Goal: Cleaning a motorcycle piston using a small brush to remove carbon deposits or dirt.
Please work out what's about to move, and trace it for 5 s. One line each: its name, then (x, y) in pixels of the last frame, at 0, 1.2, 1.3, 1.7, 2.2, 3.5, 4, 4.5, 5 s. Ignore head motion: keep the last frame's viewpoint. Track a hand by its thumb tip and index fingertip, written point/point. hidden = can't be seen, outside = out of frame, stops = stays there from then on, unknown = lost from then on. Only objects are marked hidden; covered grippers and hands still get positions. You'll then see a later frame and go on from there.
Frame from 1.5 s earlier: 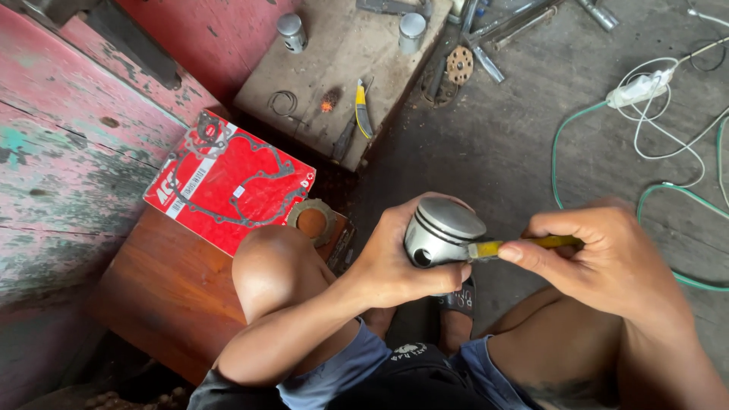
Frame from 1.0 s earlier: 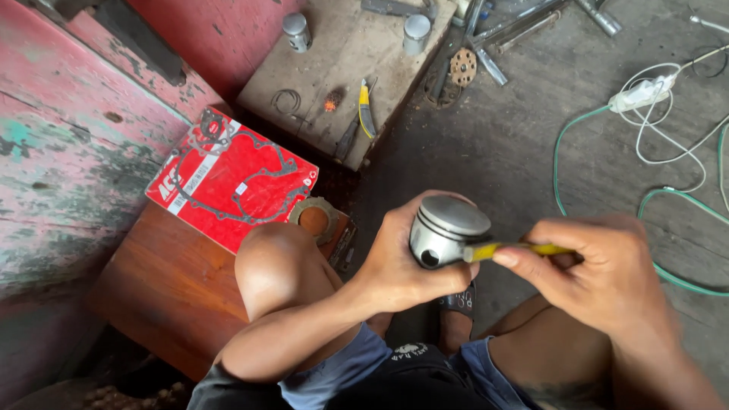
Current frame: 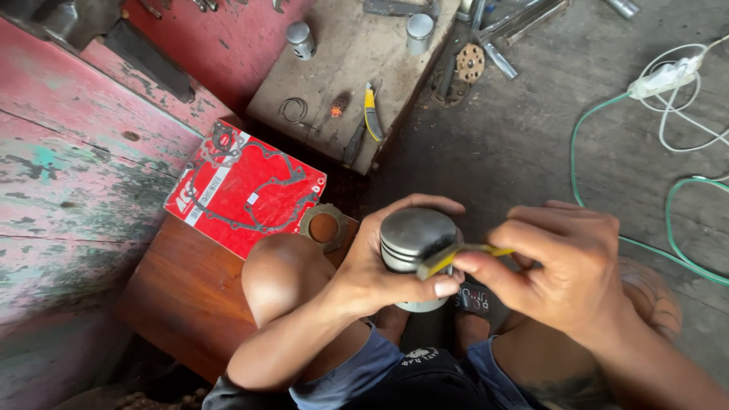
silver metal piston: (418, 253) (403, 247) (405, 252) (427, 268) (426, 259) (422, 247) (433, 244) (446, 257) (454, 264)
small yellow wire brush: (481, 252) (491, 228) (494, 231) (510, 263) (507, 250) (515, 249) (504, 263) (489, 293) (501, 301)
left hand: (454, 282)/(459, 209) (424, 260)/(444, 178) (425, 265)/(447, 180) (450, 297)/(467, 199) (452, 284)/(458, 197) (454, 274)/(430, 183) (460, 276)/(428, 179) (482, 303)/(447, 183) (482, 305)/(450, 184)
right hand: (456, 247)/(509, 258) (466, 228)/(510, 235) (472, 227)/(517, 239) (492, 272)/(527, 276) (492, 252)/(534, 259) (488, 256)/(536, 262) (478, 261)/(529, 272) (464, 304)/(512, 291) (478, 313)/(529, 297)

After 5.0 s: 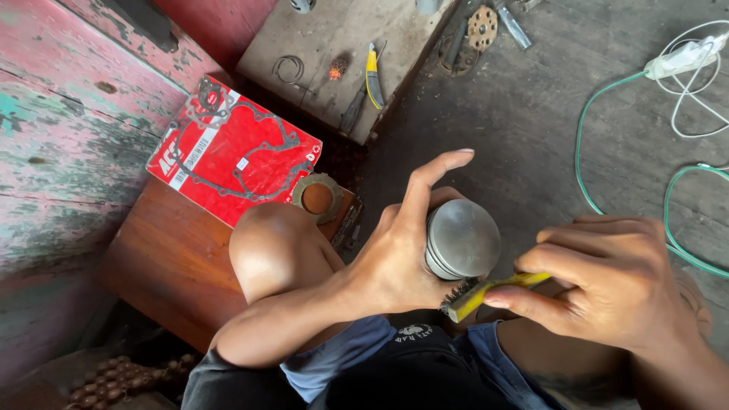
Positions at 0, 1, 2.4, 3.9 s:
silver metal piston: (460, 240) (444, 232) (444, 208) (440, 213)
small yellow wire brush: (507, 282) (555, 254) (550, 222) (539, 237)
left hand: (487, 285)/(463, 152) (466, 280)/(452, 149) (465, 245)/(437, 151) (462, 261)/(435, 136)
right hand: (481, 293)/(537, 279) (527, 270)/(564, 249) (523, 211)/(553, 233) (513, 236)/(554, 231)

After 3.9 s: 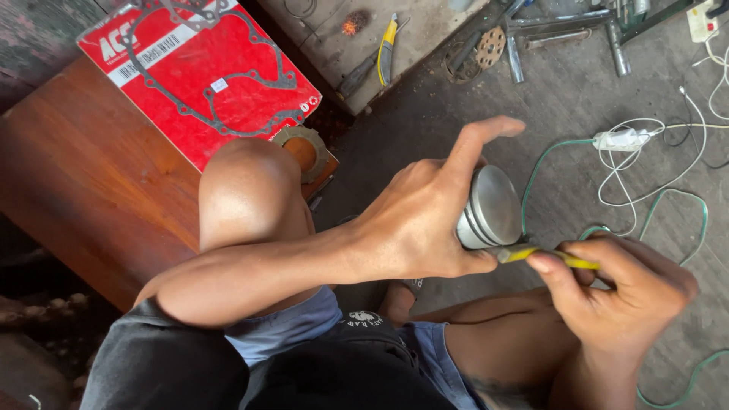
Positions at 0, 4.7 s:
silver metal piston: (487, 208) (581, 250)
small yellow wire brush: (552, 256) (592, 245)
left hand: (492, 262)/(514, 129) (614, 310)/(606, 189)
right hand: (531, 249)/(564, 254) (601, 239)/(602, 263)

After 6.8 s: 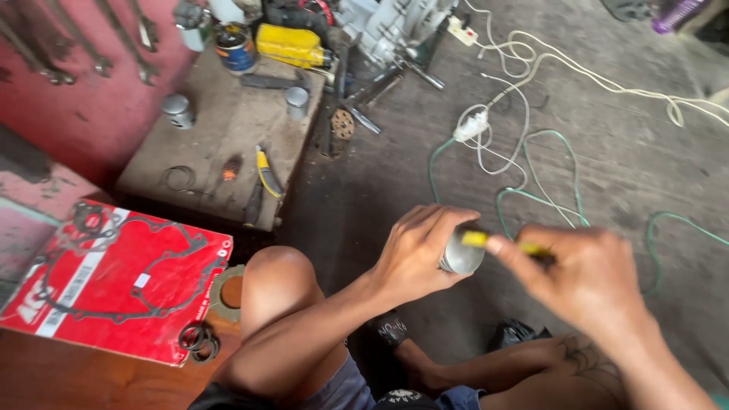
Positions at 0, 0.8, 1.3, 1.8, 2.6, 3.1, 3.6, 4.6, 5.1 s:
silver metal piston: (461, 251) (407, 255) (369, 275) (343, 283) (346, 297) (332, 291) (338, 283) (318, 282) (315, 282)
small yellow wire brush: (515, 246) (439, 258) (407, 234) (378, 236) (378, 260) (386, 212) (364, 296) (367, 253) (359, 261)
left hand: (474, 256)/(473, 220) (420, 258)/(409, 220) (375, 281)/(367, 237) (359, 291)/(336, 248) (366, 316)/(344, 266) (358, 305)/(327, 259) (366, 292)/(336, 255) (338, 293)/(316, 252) (336, 296)/(310, 259)
right hand: (492, 252)/(530, 278) (420, 266)/(463, 267) (394, 252)/(420, 240) (371, 248)/(391, 233) (358, 263)/(407, 261) (436, 204)/(401, 167) (430, 285)/(376, 258) (379, 257)/(366, 246) (366, 267)/(354, 258)

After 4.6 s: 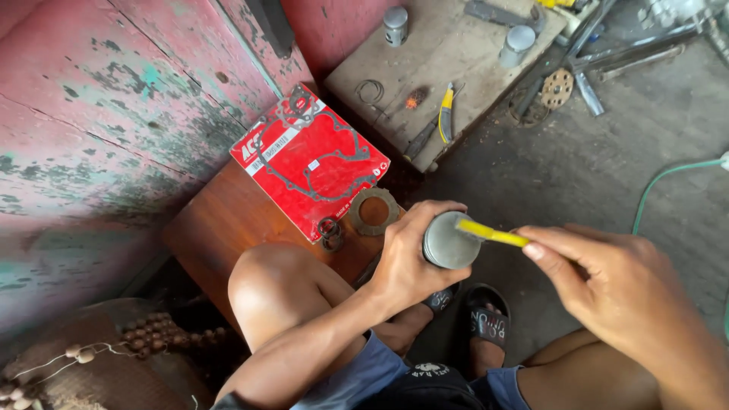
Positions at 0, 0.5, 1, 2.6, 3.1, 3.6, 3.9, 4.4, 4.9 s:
silver metal piston: (450, 241) (448, 240) (443, 240) (444, 243) (439, 242) (435, 247) stops
small yellow wire brush: (519, 241) (505, 245) (509, 233) hidden (521, 230) (519, 232) (518, 233) (517, 238) (502, 264)
left hand: (464, 263)/(464, 212) (460, 264)/(455, 215) (458, 268)/(451, 214) (458, 270)/(455, 224) (471, 263)/(454, 225) (466, 266)/(449, 229) (462, 267)/(450, 231) stops
right hand: (533, 252)/(522, 233) (510, 254)/(500, 239) (522, 243)/(520, 220) unknown

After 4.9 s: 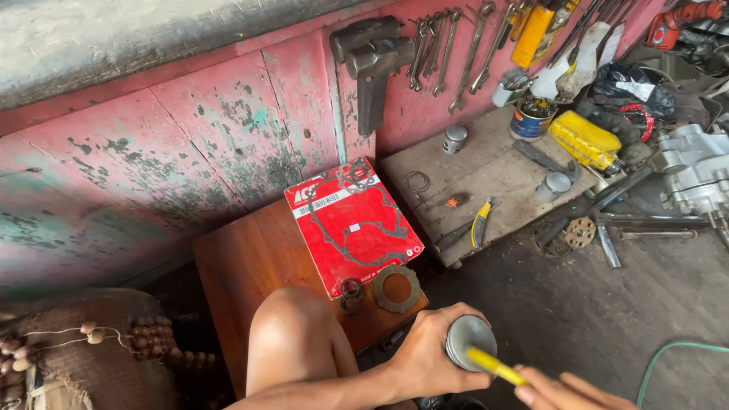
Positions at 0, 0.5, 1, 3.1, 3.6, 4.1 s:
silver metal piston: (469, 343) (471, 341) (471, 345) (478, 355) (478, 360) (480, 364)
left hand: (493, 371)/(488, 331) (490, 371)/(488, 329) (489, 373)/(486, 330) (495, 391)/(495, 342) (489, 394)/(494, 346) (494, 401)/(498, 350)
right hand: (540, 385)/(533, 359) (538, 391)/(525, 367) (545, 393)/(528, 363) (523, 400)/(516, 383) (529, 394)/(521, 377) (555, 402)/(525, 382)

